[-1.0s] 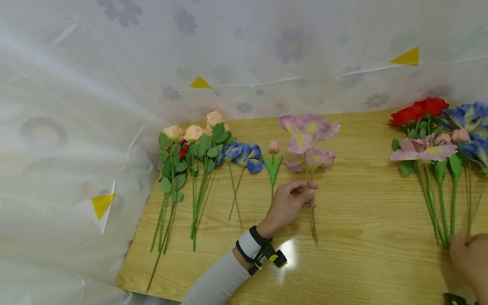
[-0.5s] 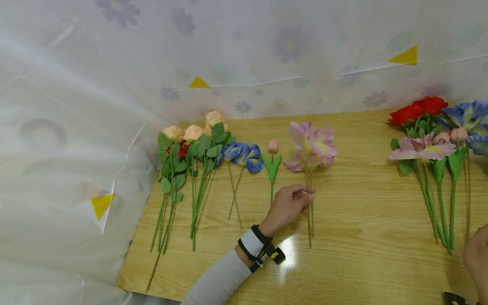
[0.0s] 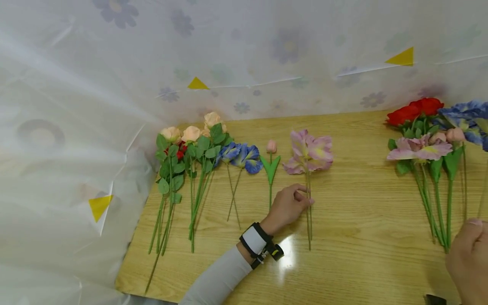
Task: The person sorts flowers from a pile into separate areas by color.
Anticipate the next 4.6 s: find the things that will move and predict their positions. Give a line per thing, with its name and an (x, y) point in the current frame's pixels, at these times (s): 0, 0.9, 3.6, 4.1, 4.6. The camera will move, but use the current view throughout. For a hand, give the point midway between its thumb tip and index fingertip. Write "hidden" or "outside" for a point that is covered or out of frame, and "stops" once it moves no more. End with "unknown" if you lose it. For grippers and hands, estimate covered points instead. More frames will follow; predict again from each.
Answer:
pink iris: (307, 167) (296, 172) stops
blue iris: (477, 127) (374, 124) (231, 159) stops
blue iris: (464, 129) (464, 129) hidden hidden (462, 50)
left hand: (315, 196) (329, 194) (238, 200) (237, 198) (235, 189)
right hand: (479, 234) (379, 228) unknown

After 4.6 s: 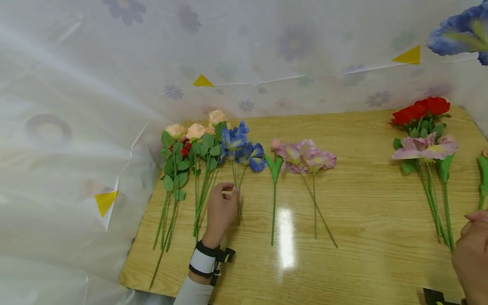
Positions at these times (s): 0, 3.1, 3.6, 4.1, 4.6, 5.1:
blue iris: (474, 49) (239, 130) (249, 138) stops
pink tulip: (483, 185) (483, 185) (484, 161) (485, 152) (386, 140) (340, 143)
left hand: (240, 187) (247, 194) (248, 199) (248, 200) (247, 200) (256, 195)

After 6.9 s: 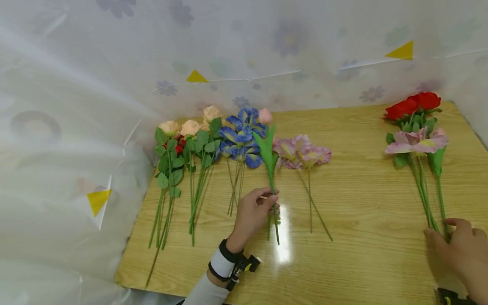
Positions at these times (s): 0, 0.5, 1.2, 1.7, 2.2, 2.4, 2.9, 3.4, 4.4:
pink tulip: (270, 165) (269, 169) (270, 172) stops
red rose: (425, 122) (434, 130) (446, 141) (452, 126) (467, 84) (438, 72) (322, 86) (255, 95) (146, 142)
left hand: (281, 195) (276, 197) (275, 198) (272, 194) (271, 191) (273, 186) (312, 178) (298, 188) (153, 191)

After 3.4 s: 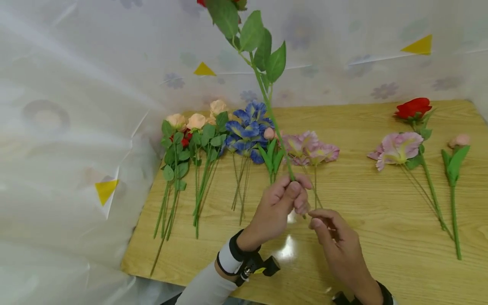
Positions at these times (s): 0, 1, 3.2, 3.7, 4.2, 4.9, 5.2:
red rose: (263, 89) (152, 135) (166, 146) stops
peach rose: (175, 149) (175, 149) (211, 143) (214, 142) stops
pink tulip: (452, 180) (452, 180) hidden hidden (471, 153) (341, 137) (308, 143)
left hand: (304, 186) (159, 184) (197, 194) (199, 190) (201, 190) (252, 179) (293, 188)
right hand: (319, 217) (433, 216) unknown

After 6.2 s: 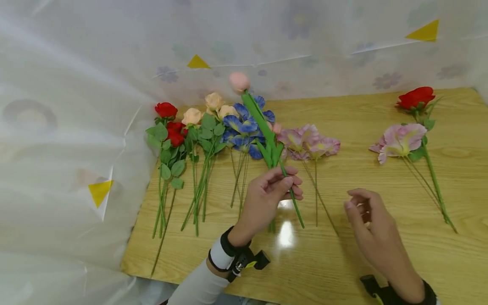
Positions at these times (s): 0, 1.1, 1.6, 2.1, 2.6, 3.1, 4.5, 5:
pink tulip: (270, 142) (268, 161) (273, 166) stops
pink iris: (403, 155) (403, 155) (407, 149) (423, 133) (339, 129) (307, 141) (314, 148) (305, 150)
left hand: (298, 177) (276, 184) (276, 183) (277, 177) (335, 187) (340, 183) (323, 187) (317, 189)

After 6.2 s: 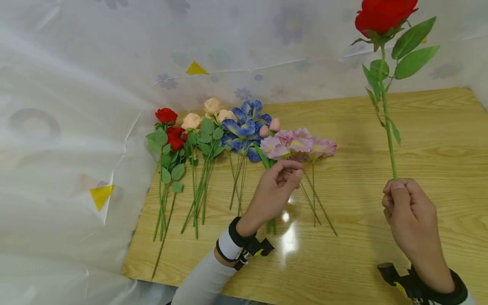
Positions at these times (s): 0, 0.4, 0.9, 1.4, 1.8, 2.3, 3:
red rose: (384, 95) (336, 90) (292, 96) (260, 97) (219, 95) (169, 108) (156, 146)
left hand: (304, 169) (331, 169) (328, 166) (288, 153) (245, 148) (191, 157) (164, 178)
right hand: (395, 189) (355, 190) (323, 194) (327, 185) (351, 181) (374, 183) (390, 192)

